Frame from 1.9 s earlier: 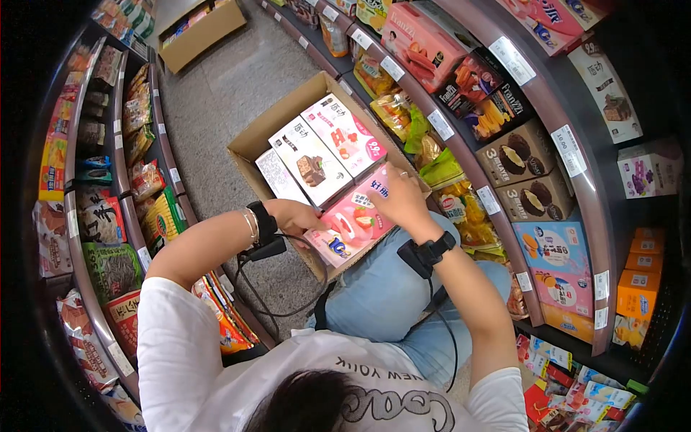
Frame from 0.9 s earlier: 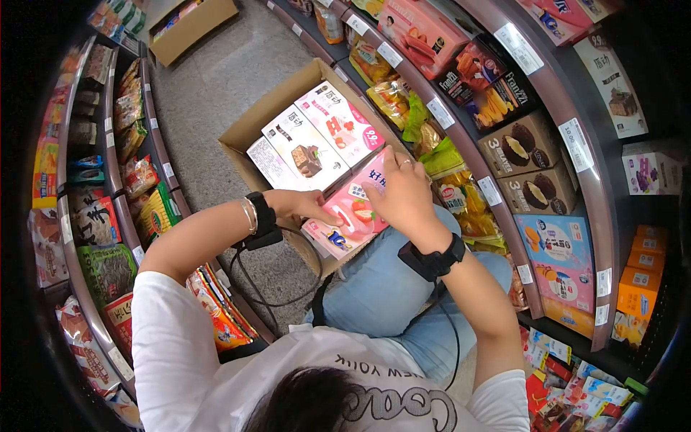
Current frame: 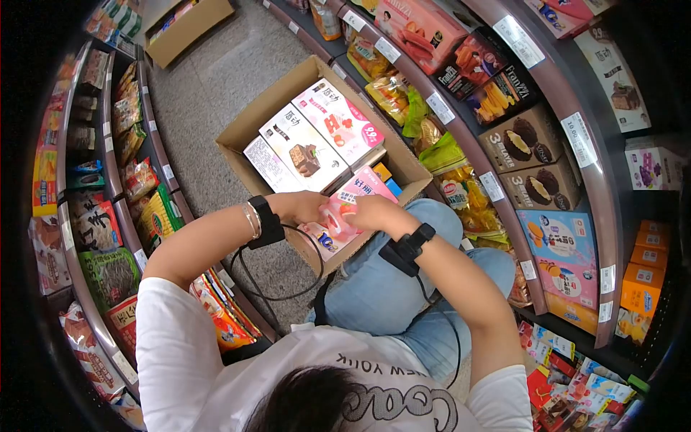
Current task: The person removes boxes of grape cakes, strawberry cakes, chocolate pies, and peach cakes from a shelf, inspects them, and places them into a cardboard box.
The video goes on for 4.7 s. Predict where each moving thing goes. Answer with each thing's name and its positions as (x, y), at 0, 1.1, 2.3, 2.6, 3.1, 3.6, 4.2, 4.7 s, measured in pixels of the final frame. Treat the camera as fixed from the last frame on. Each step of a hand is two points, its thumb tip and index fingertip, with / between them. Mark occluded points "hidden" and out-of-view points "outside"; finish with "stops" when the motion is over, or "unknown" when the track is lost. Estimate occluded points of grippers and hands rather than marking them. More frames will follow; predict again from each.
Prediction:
red chocolate pie box: hidden hidden hidden hidden hidden (638, 49) (561, 227) (552, 285)
left hand: (325, 223)/(324, 212) (390, 393)/(407, 370) unknown
right hand: (347, 224)/(360, 209) (451, 253)/(448, 231) (612, 10)/(614, 13) (601, 2)/(605, 2) unknown

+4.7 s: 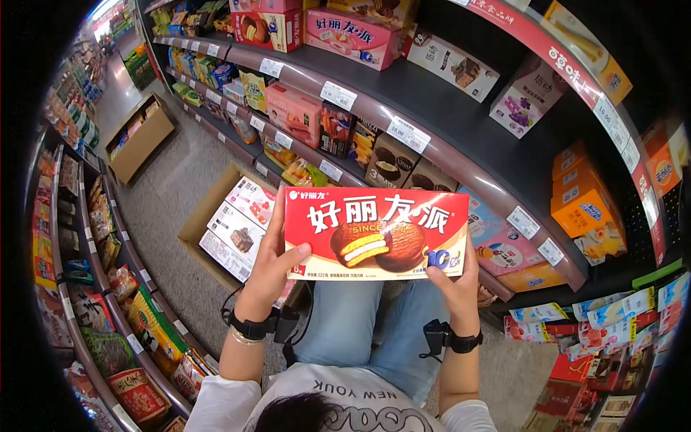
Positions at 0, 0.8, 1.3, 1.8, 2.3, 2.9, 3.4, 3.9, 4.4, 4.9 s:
red chocolate pie box: (376, 233) (366, 226) (356, 224) (298, 221) (291, 233) (275, 269) stops
left hand: (311, 246)/(281, 192) (292, 216)/(302, 205) (291, 231)/(294, 205) (249, 242)/(255, 231) (259, 265)/(266, 267) (255, 263)/(260, 264) (273, 225)/(283, 221) (350, 206)/(358, 193) (340, 320)/(350, 301) (356, 298)/(360, 284)
right hand: (428, 269)/(457, 220) (410, 264)/(439, 204) (416, 229)/(424, 203) (330, 219)/(342, 175) (304, 223)/(296, 190) (291, 243)/(279, 224) (296, 230)/(291, 218) (366, 229)/(359, 216) (403, 285)/(394, 270) (421, 294)/(415, 278)

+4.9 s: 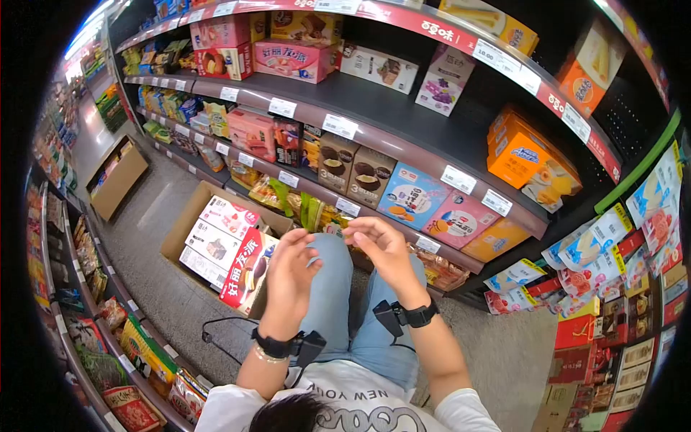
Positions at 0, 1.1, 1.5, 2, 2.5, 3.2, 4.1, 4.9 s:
orange peach cake box: (534, 170) (534, 170) (534, 170) (534, 170) (537, 169) (525, 162) (466, 216) (447, 236)
left hand: (299, 243)/(302, 233) (198, 270)/(200, 263) (347, 228)/(350, 221) (490, 190)/(496, 179) (510, 171)/(503, 141) (500, 158)/(486, 135) (420, 198)/(411, 176) (401, 206)/(405, 189)
right hand: (356, 235)/(349, 224) (333, 250)/(328, 239) (435, 240)/(433, 227) (545, 206)/(560, 197) (556, 185)/(576, 195) (545, 187)/(561, 187) (496, 268)/(523, 237) (477, 263)/(505, 237)

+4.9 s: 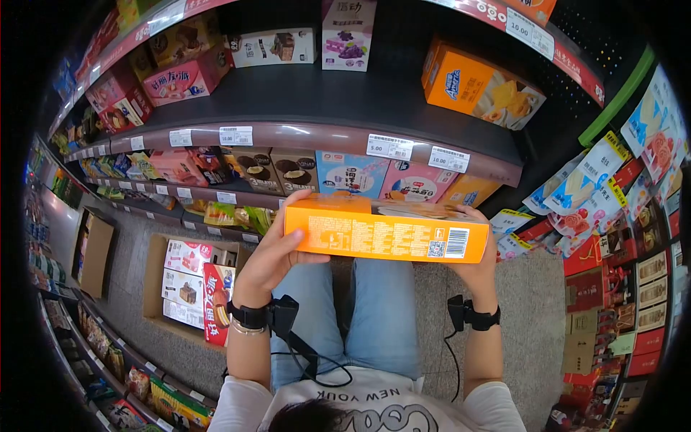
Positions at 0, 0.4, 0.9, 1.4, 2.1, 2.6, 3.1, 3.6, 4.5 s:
orange peach cake box: (385, 230) (372, 233) (258, 233) (179, 273) (164, 280) stops
left hand: (300, 225)/(310, 193) (293, 238)/(292, 197) (194, 276)/(190, 252) (160, 311)/(158, 302) (153, 309)/(145, 303) (161, 308)/(155, 307) (168, 287)/(166, 276) (293, 213)/(293, 189) (452, 89)/(428, 69)
right hand: (434, 253)/(465, 209) (420, 257)/(452, 206) (312, 251)/(326, 192) (179, 245)/(181, 225) (171, 271)/(171, 242) (173, 271)/(168, 250) (176, 236)/(177, 223) (371, 163)/(374, 149) (526, 91)/(543, 109)

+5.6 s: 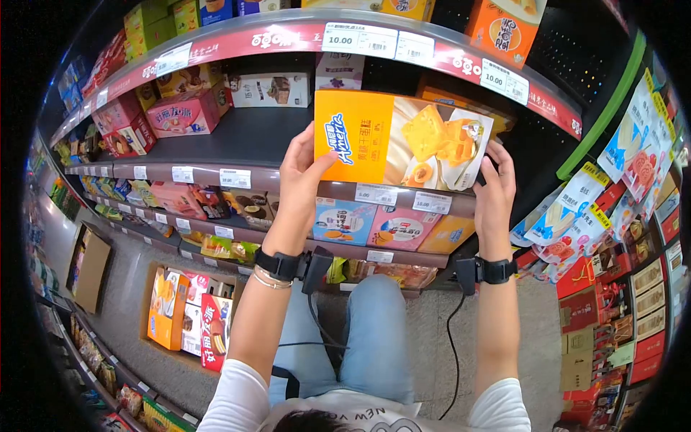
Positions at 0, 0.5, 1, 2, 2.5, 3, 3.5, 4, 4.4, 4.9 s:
orange peach cake box: (401, 140) (339, 237) (295, 267) (296, 284) (288, 278) (283, 270) (265, 270) (179, 287) (156, 317) (156, 309)
left hand: (335, 155)/(322, 126) (248, 252)/(259, 227) (224, 304)/(221, 272) (244, 325)/(226, 271) (218, 295)/(213, 268) (221, 286)/(218, 274) (227, 305)/(202, 270) (161, 324)/(137, 302) (127, 334)/(133, 328) (145, 332)/(143, 330)
right hand: (486, 159)/(489, 145) (403, 287)/(426, 221) (356, 295)/(368, 252) (338, 277)/(344, 248) (345, 288)/(352, 242) (332, 286)/(341, 244) (314, 291)/(325, 245) (210, 277)/(206, 233) (169, 292)/(173, 275) (169, 281)/(172, 270)

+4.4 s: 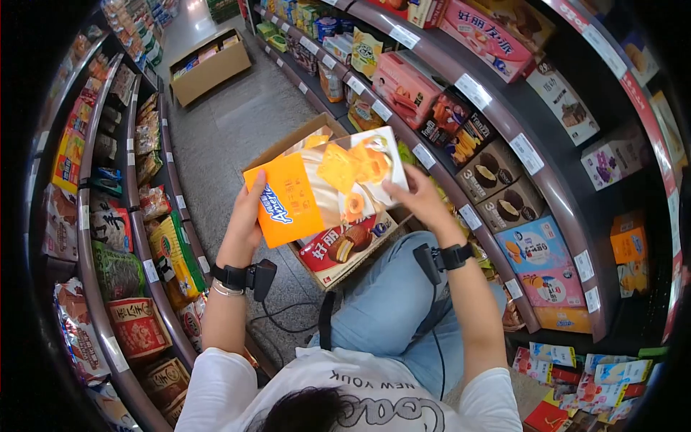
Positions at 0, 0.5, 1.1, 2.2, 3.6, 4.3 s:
orange peach cake box: (326, 187) (306, 167) (298, 159) (306, 165) stops
left hand: (263, 174)/(273, 171) (271, 180)/(267, 174) (276, 181)/(263, 172) (557, 292)/(563, 261) (630, 252)/(631, 228) (620, 246)/(628, 217)
right hand: (385, 184)/(389, 165) (352, 156)/(360, 147) (336, 154)/(351, 137) (598, 281)/(596, 274) (642, 281)/(644, 287) (632, 292)/(639, 301)

